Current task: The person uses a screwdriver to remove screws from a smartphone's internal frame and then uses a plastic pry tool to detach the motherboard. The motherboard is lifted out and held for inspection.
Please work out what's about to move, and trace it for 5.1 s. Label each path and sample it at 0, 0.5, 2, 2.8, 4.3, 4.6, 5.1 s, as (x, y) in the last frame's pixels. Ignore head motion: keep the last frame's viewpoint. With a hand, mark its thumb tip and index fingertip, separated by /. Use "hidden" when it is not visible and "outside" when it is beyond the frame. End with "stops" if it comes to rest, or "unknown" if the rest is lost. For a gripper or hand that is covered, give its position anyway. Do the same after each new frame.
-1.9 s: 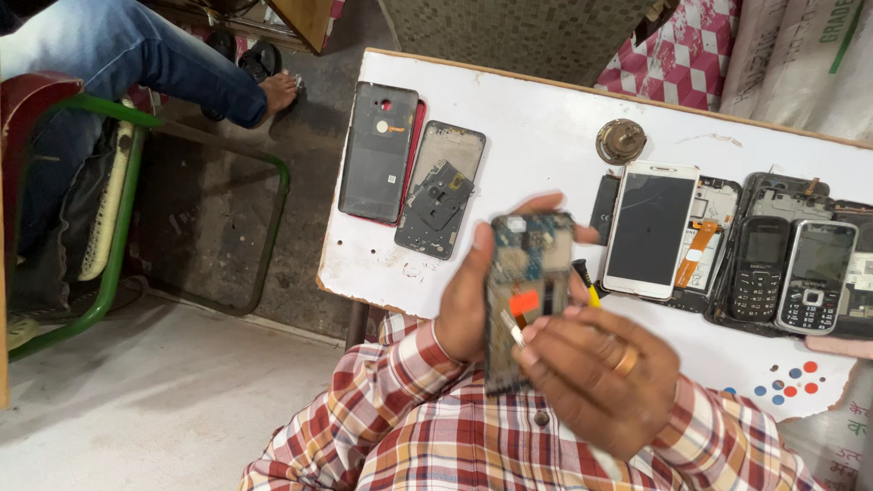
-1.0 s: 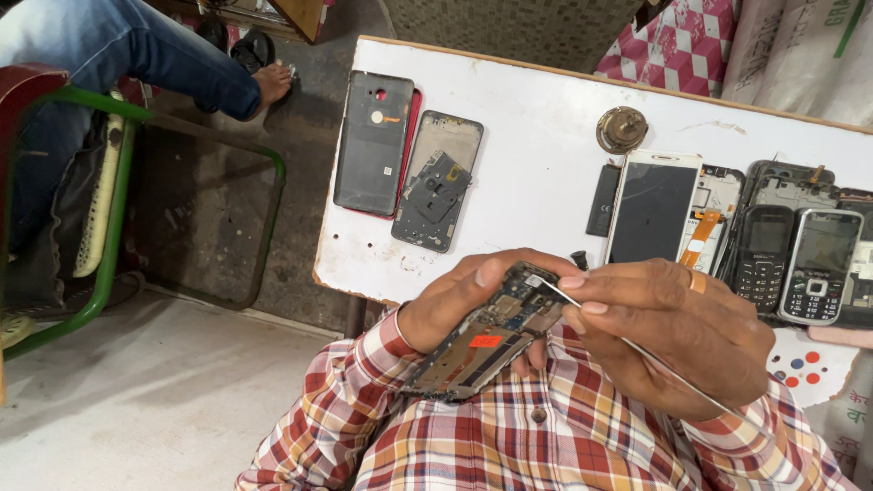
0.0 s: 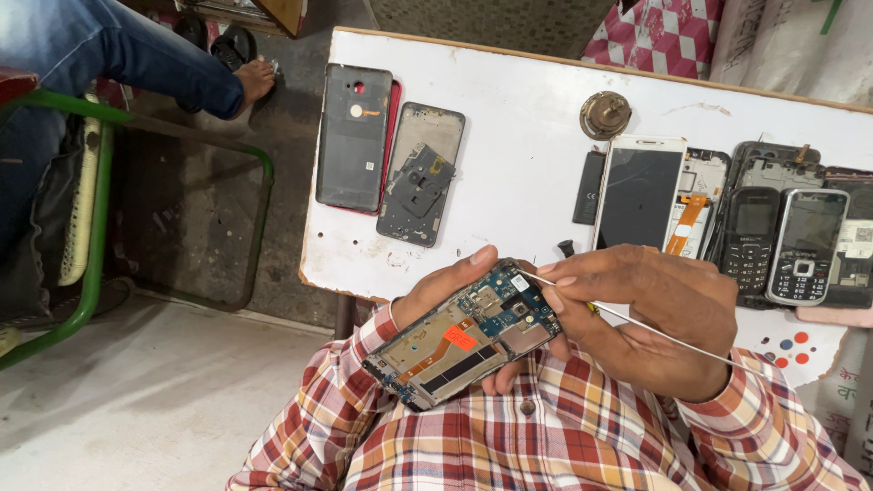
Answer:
blue motherboard: (509, 306) (512, 321) (526, 325) (520, 326) (523, 309) stops
thin flat pry tool: (634, 323) (640, 347) (658, 279) (655, 308) (609, 225) (605, 231) (631, 249)
left hand: (484, 245)/(547, 312) (486, 265)/(548, 317) (520, 280)/(564, 327) (519, 276)/(553, 331) (515, 254)/(566, 307) (527, 262)/(570, 321) (528, 262)/(564, 312)
right hand: (551, 299)/(563, 280) (556, 325)/(565, 297) (586, 306)/(592, 295) (570, 310)/(576, 300) (573, 238)/(572, 240) (578, 247)/(575, 243) (604, 259)/(597, 257)

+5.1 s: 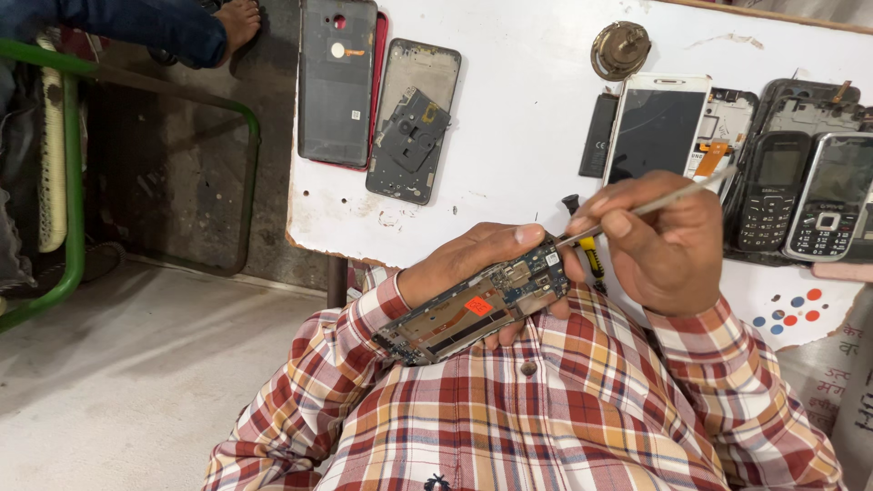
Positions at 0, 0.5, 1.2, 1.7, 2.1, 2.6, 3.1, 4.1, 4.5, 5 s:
opened smartphone chassis with orange sticker: (475, 306) (478, 297) (466, 253) (477, 236) (485, 233) (461, 216) (490, 222) (488, 244) (476, 246) (480, 242)
blue motherboard: (529, 278) (531, 269) (506, 205) (504, 181) (507, 178) (464, 163) (493, 178) (510, 190) (487, 198) (496, 194)
thin flat pry tool: (647, 207) (644, 219) (709, 175) (536, 285) (533, 285) (529, 236) (543, 244) (540, 262) (539, 254) (543, 240)
left hand: (533, 223)/(571, 277) (522, 209)/(560, 263) (475, 159)/(545, 191) (464, 137)/(530, 157) (465, 137)/(528, 146) (411, 134)/(483, 113) (447, 167)/(496, 124) (432, 158)/(507, 144) (427, 164)/(516, 152) (441, 153)/(522, 137)
right hand: (616, 220)/(609, 217) (596, 231)/(592, 223) (651, 199)/(629, 194) (515, 274)/(519, 241) (518, 247)/(525, 238) (533, 228)/(546, 218) (475, 247)/(508, 170) (473, 249)/(512, 174) (477, 261)/(512, 158) (496, 246)/(526, 152)

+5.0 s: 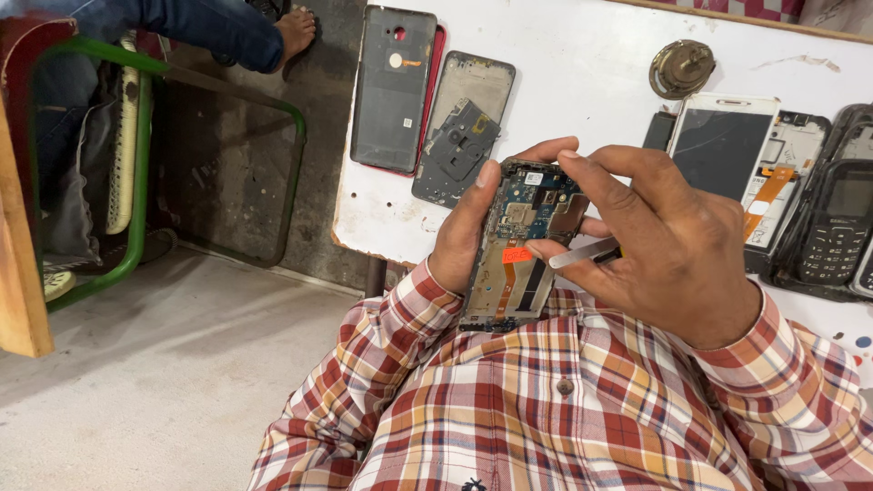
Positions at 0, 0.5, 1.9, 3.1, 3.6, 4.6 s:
opened smartphone chassis with orange sticker: (518, 250) (511, 251) (516, 246) (513, 238) (516, 254) (516, 204)
blue motherboard: (539, 203) (553, 208) (577, 183) (597, 181) (589, 208) (593, 231)
thin flat pry tool: (584, 252) (588, 245) (611, 211) (666, 164) (642, 170) (627, 237)
left hand: (487, 161)/(568, 149) (506, 153)/(582, 165) (506, 158)/(574, 187) (512, 170)/(577, 182) (518, 180)/(581, 196) (479, 145)/(533, 124)
right hand: (535, 255)/(572, 164) (536, 255)/(570, 170) (544, 225)/(576, 150) (596, 198)/(602, 169) (588, 191)/(583, 182) (598, 225)/(597, 214)

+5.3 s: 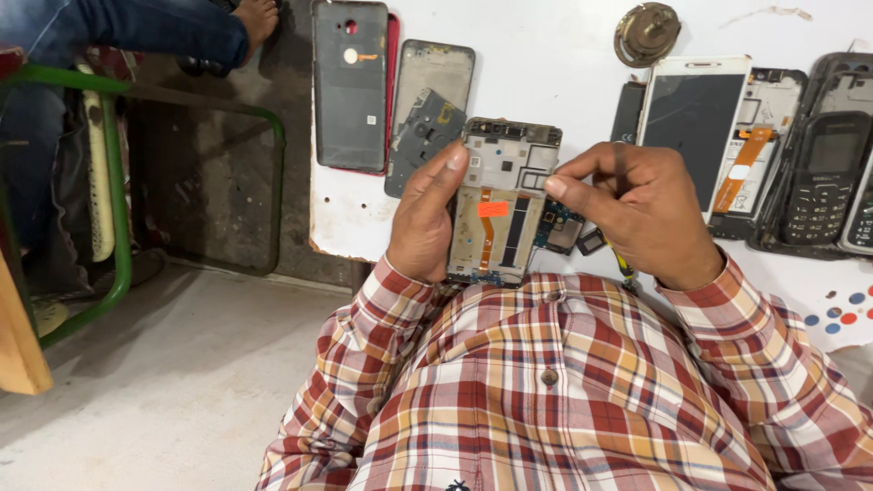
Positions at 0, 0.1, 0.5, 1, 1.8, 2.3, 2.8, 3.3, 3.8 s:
opened smartphone chassis with orange sticker: (501, 203) (502, 203) (509, 202) (510, 208) (519, 212) (510, 219) (507, 224) (490, 198) (464, 187)
thin flat pry tool: (622, 161) (626, 162) (631, 151) (627, 149) (630, 155) (643, 171) (649, 183) (640, 175) (600, 157)
black SIM tray frame: (535, 180) (535, 179) (542, 172) (542, 176) (552, 180) (541, 188) (533, 191) (521, 171) (489, 166)
left hand: (456, 154)/(496, 141) (453, 152)/(498, 140) (460, 174)/(497, 150) (486, 188)/(513, 167) (501, 203)/(528, 171) (482, 188)/(510, 169) (478, 186)/(511, 164) (465, 173)/(490, 153) (439, 162)/(459, 143)
right hand: (556, 187)/(556, 187) (557, 185)/(558, 184) (563, 176)/(564, 174) (570, 176)/(566, 177) (572, 179)/(575, 178) (573, 192)/(575, 187) (567, 201)/(568, 183) (569, 180)/(568, 163) (551, 167)/(550, 153)

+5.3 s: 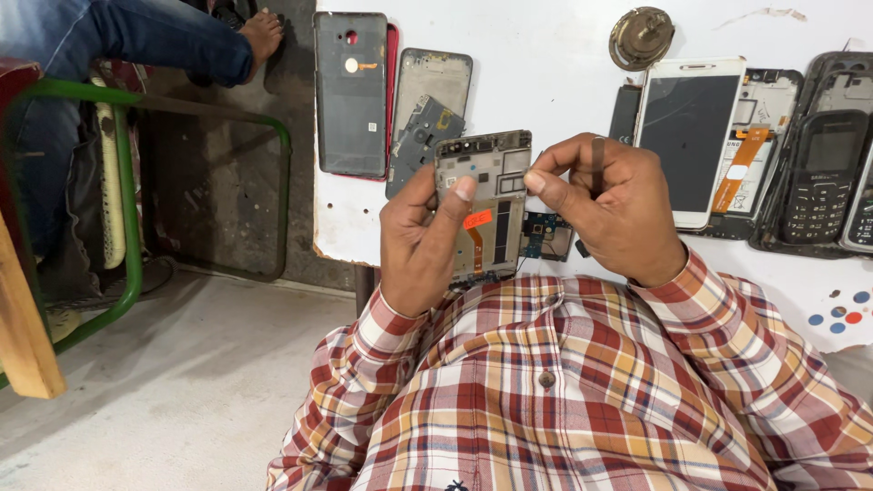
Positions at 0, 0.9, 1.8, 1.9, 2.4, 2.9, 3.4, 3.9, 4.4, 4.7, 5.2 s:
opened smartphone chassis with orange sticker: (484, 207) (483, 216) (468, 207) (462, 203) (462, 196) (462, 191) (446, 181) (417, 180) (425, 192) (442, 205) (521, 194)
blue motherboard: (547, 237) (547, 237) (547, 237) (547, 237) (547, 237) (547, 237) (547, 237) (547, 237) (509, 230) (521, 228) (608, 207)
thin flat pry tool: (597, 162) (594, 176) (584, 135) (586, 129) (556, 238) (555, 246) (552, 240) hidden hidden hidden hidden
black SIM tray frame: (511, 184) (506, 199) (565, 144) stops
left hand: (464, 184)/(479, 176) (498, 202)/(472, 169) (436, 161)/(433, 151) (426, 159)/(429, 149) (420, 154)/(435, 135) (401, 147)/(438, 141) (381, 141)/(420, 140) (359, 140)/(390, 156) (378, 154)/(403, 158) (402, 166)/(418, 152) (508, 157)/(494, 106)
right hand: (536, 181)/(536, 174) (535, 197)/(531, 187) (572, 138)/(576, 130) (577, 134)/(584, 120) (526, 248)/(526, 228) (531, 252)/(531, 242) (534, 245)/(536, 239) (554, 234)/(545, 201) (533, 264)/(528, 212) (537, 250)/(541, 198) (612, 231)/(604, 189)

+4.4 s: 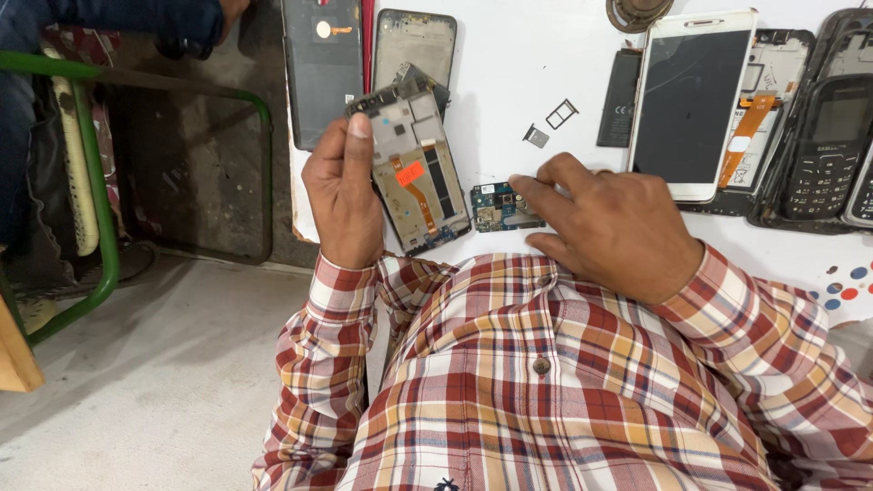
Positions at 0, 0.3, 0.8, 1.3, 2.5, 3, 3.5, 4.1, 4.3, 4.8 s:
opened smartphone chassis with orange sticker: (412, 166) (430, 180) (516, 166) (529, 143) stops
blue motherboard: (505, 206) (515, 203) (592, 181) (576, 176) (540, 187) (483, 156) (520, 192) (528, 192) (525, 192) (523, 183)
thin flat pry tool: hidden hidden hidden hidden (616, 161) (630, 163) (617, 201) (643, 164) (640, 161) (639, 183)
left hand: (358, 125)/(387, 129) (386, 138)/(403, 123) (501, 127)/(485, 69) (548, 189)/(544, 160) (530, 212)/(509, 203) (461, 164)/(460, 154) (464, 167)/(507, 184) (472, 180)/(507, 198) (471, 176)/(508, 196) (515, 206)/(510, 176)
right hand: (529, 241)/(523, 186) (533, 227)/(537, 171) (613, 204)/(606, 159) (589, 214)/(583, 135) (567, 175)/(561, 162) (570, 178)/(571, 153) (553, 206)/(556, 195) (583, 180)/(567, 191) (584, 180)/(567, 188) (574, 186)/(569, 192)

